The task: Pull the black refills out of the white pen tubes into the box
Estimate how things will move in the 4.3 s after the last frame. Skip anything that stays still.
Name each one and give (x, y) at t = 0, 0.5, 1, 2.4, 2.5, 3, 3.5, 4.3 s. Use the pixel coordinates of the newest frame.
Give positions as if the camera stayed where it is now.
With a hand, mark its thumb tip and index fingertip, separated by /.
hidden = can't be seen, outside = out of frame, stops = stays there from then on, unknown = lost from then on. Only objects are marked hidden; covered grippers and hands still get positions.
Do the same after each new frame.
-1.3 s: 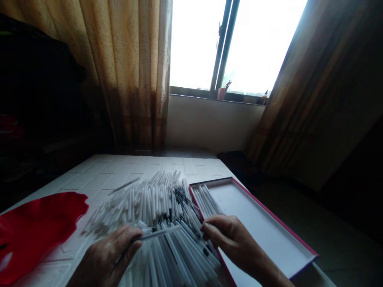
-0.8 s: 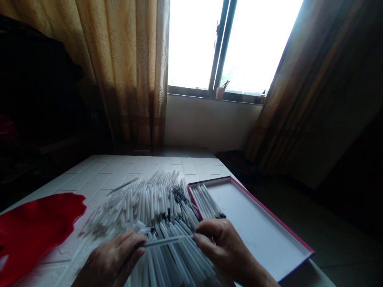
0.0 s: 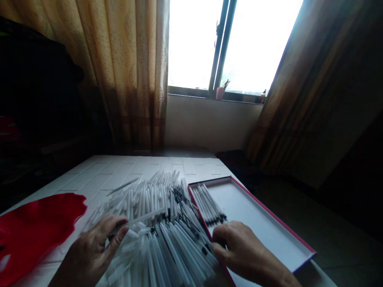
white pen tube: (142, 218) (167, 255) (165, 264) hidden hidden hidden hidden hidden
white pen tube: hidden hidden hidden hidden hidden (213, 202) (213, 194) (177, 239)
left hand: (127, 233)/(127, 224) (150, 260)/(154, 255) (146, 273)/(139, 284) (126, 229)/(131, 216) (122, 224)/(127, 215) (98, 207)/(103, 201) (109, 198)/(109, 199) (149, 255)/(149, 248)
right hand: (217, 244)/(218, 255) (187, 255)/(179, 239) (186, 261)/(191, 272) (212, 210)/(213, 224) (222, 201)/(219, 211) (217, 210)/(219, 210) (226, 200)/(223, 202) (196, 223)/(202, 240)

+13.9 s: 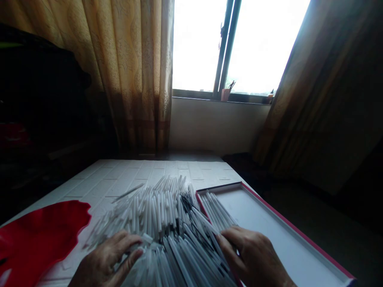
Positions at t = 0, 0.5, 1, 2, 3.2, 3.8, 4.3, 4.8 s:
white pen tube: (207, 224) (201, 236) hidden hidden hidden hidden hidden hidden
bunch of white pens with black tips: (217, 213) (217, 213) (217, 213) (219, 217) outside outside stops
left hand: (140, 256)/(141, 244) (137, 254)/(145, 240) (132, 245)/(136, 231) (132, 246)/(136, 232) (133, 245)/(139, 233) (132, 247)/(137, 235) (130, 244)/(136, 233) (129, 252)/(136, 235)
right hand: (218, 236)/(222, 253) (213, 239)/(216, 252) (243, 213)/(240, 214) (209, 208)/(212, 204) (248, 285)/(238, 246) (210, 211)/(209, 203) (199, 196)/(199, 195) (282, 272)/(287, 271)

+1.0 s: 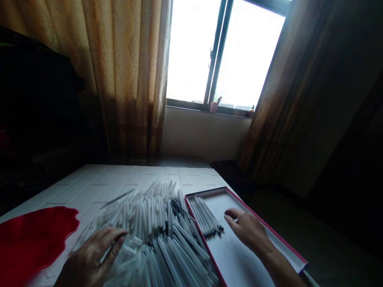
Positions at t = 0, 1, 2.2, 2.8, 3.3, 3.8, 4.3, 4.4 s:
bunch of white pens with black tips: (205, 217) (205, 217) (242, 281) (240, 284) stops
white pen tube: hidden hidden hidden hidden hidden (253, 259) (224, 237) (216, 258)
left hand: (124, 244)/(127, 233) (123, 247)/(127, 234) (124, 247)/(130, 236) (124, 247)/(128, 237) (123, 243)/(127, 235) (123, 249)/(127, 236) (126, 252)/(129, 238) (126, 255)/(131, 239)
right hand: (226, 214)/(223, 215) (197, 211)/(200, 207) (227, 275)/(221, 244) (197, 213)/(197, 207) (188, 199)/(188, 198) (255, 264)/(260, 263) (238, 268)/(231, 264) outside/(230, 284)

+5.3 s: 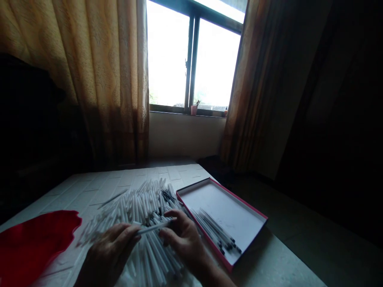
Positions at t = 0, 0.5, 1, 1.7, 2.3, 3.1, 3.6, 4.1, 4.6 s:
white pen tube: (153, 227) (153, 222) (151, 223) (153, 223) (151, 223) (149, 224) (150, 220) (152, 226) (139, 221)
left hand: (137, 238)/(141, 232) (138, 231)/(139, 227) (138, 235)/(137, 232) (138, 234)/(139, 235) (136, 232)/(138, 232) (135, 231)/(135, 233) (132, 230)/(133, 235) (137, 233)/(137, 239) (127, 227)/(128, 228)
right hand: (158, 230)/(162, 220) (168, 209)/(167, 220) (166, 211)/(167, 221) (169, 209)/(168, 219) (168, 212)/(166, 217) (166, 218)/(165, 216) (171, 210)/(170, 205) (167, 215)/(164, 221) (187, 198)/(187, 201)

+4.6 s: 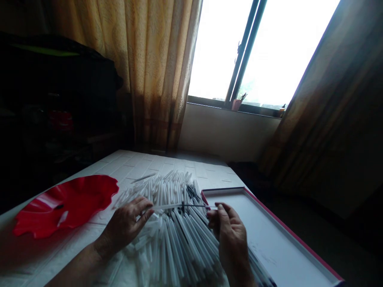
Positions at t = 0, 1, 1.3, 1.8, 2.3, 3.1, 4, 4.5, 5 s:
white pen tube: (163, 207) (174, 226) (176, 227) (175, 229) (192, 210) (196, 217) hidden hidden hidden
white pen tube: hidden hidden hidden hidden hidden hidden hidden (257, 260) (166, 228)
left hand: (152, 210)/(152, 210) (163, 223)/(166, 222) (163, 228)/(166, 224) (160, 228)/(153, 238) (157, 214)/(159, 215) (153, 218)/(158, 214) (154, 211)/(152, 209) (154, 212)/(153, 211) (156, 228)/(160, 206)
right hand: (219, 204)/(216, 206) (190, 226)/(187, 222) (191, 225)/(193, 245) (192, 225)/(194, 246) (203, 217)/(200, 217) (205, 223)/(203, 223) (254, 241)/(252, 247) (269, 261)/(266, 272) (186, 233)/(182, 240)

